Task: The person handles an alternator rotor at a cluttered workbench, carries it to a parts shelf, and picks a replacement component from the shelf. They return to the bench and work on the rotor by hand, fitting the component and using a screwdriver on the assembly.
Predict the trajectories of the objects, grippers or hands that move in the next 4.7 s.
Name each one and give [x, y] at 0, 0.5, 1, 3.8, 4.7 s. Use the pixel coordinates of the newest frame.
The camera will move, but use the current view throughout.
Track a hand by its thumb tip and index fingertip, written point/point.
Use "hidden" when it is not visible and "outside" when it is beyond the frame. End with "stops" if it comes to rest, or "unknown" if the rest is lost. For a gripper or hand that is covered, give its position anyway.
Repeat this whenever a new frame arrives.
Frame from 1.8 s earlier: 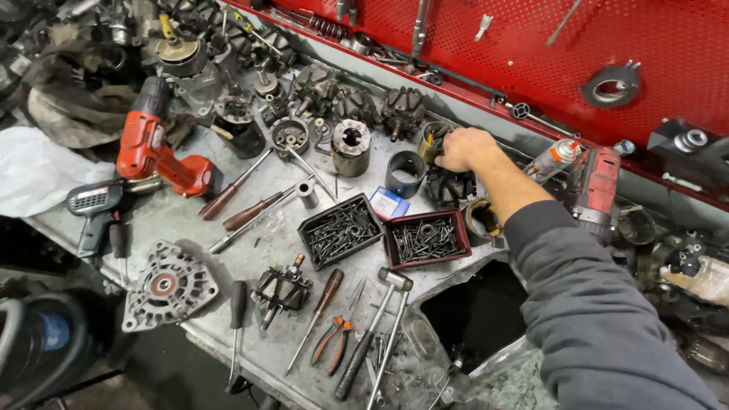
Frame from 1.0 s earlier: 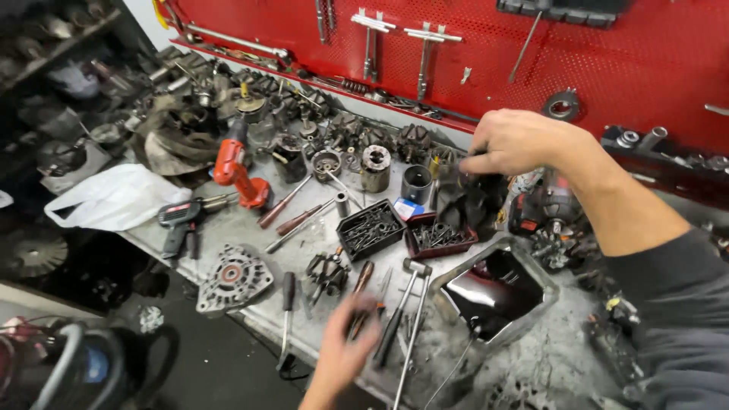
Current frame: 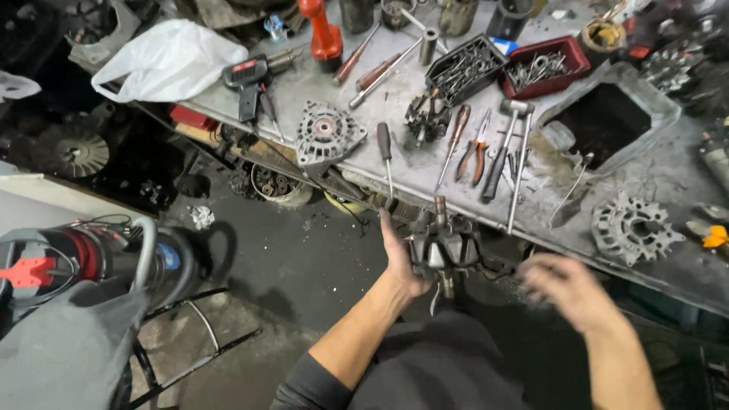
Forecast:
dark claw-pole alternator rotor: [444, 247] [426, 246] [426, 256] [512, 335] [448, 306]
left hand: [380, 213]/[450, 219] [383, 229]/[446, 224] [382, 245]/[432, 234] [489, 345]/[480, 275] [430, 324]/[456, 257]
right hand: [528, 278]/[520, 275] [437, 324]/[432, 305] [437, 305]/[435, 296] outside [438, 355]/[440, 331]

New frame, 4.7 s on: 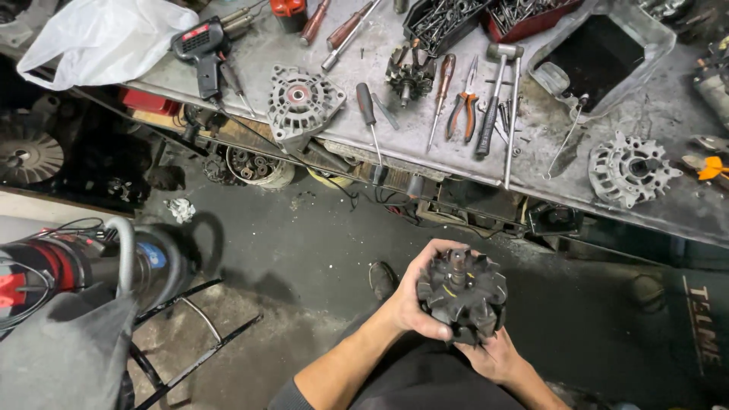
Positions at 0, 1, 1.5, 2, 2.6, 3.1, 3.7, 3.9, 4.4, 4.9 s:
dark claw-pole alternator rotor: [461, 294] [419, 341] [412, 335] [407, 340] [437, 314] [441, 323] [450, 322] [458, 315] [446, 317] [444, 267]
left hand: [447, 335]/[465, 248] [357, 325]/[455, 317] [352, 319]/[437, 331] [357, 305]/[447, 309] [410, 318]/[441, 332] [391, 276]/[474, 324] [395, 275]/[473, 311] [398, 278]/[475, 311] [414, 281]/[455, 280] [444, 293]/[451, 236]
right hand: [455, 338]/[454, 313] [456, 366]/[435, 325] [453, 364]/[436, 322] [485, 284]/[474, 269] [457, 274]/[455, 266] [467, 287]/[455, 268] [461, 281]/[460, 273] [456, 255]/[460, 260] [456, 276]/[464, 268] [461, 257]/[468, 266]

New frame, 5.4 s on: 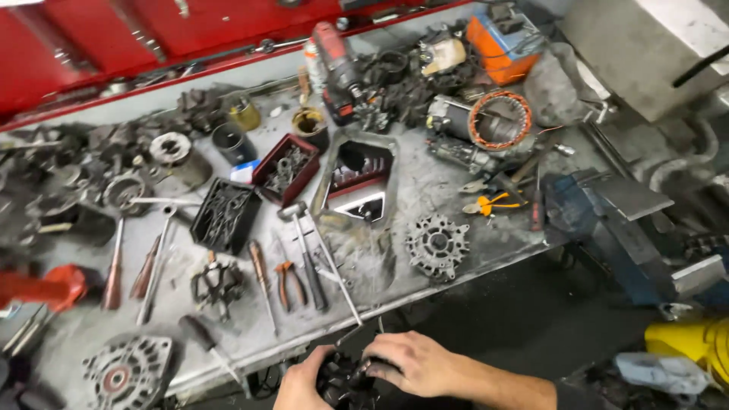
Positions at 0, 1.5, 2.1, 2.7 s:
dark claw-pole alternator rotor: [345, 382] [402, 361] [397, 362] [360, 375]
left hand: [347, 397]/[338, 345] [370, 342]/[390, 334] [356, 336]/[419, 341] [375, 405]/[341, 358]
right hand: [370, 376]/[369, 360] [390, 314]/[388, 309] [385, 321]/[384, 313] [385, 360]/[378, 349]

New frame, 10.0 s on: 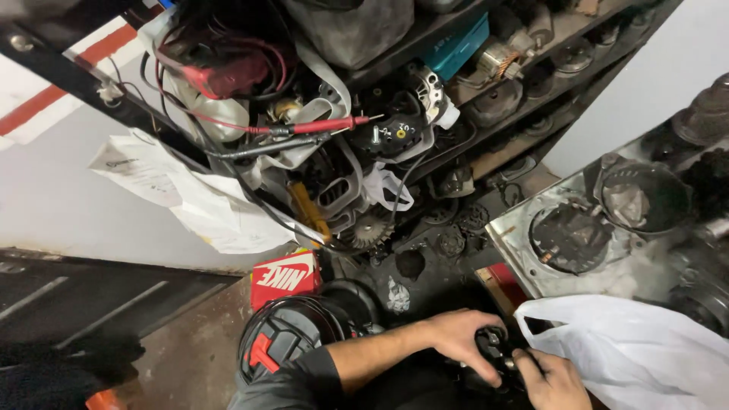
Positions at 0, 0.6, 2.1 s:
dark claw-pole alternator rotor: [496, 350] [494, 338] [440, 322]
black voltage regulator with white markings: [391, 134] [391, 134] [435, 129]
left hand: [492, 382]/[501, 342] [486, 363]/[499, 333] [443, 337]/[444, 295]
right hand: [521, 357]/[515, 348] [515, 340]/[515, 341] [418, 174]/[446, 139]

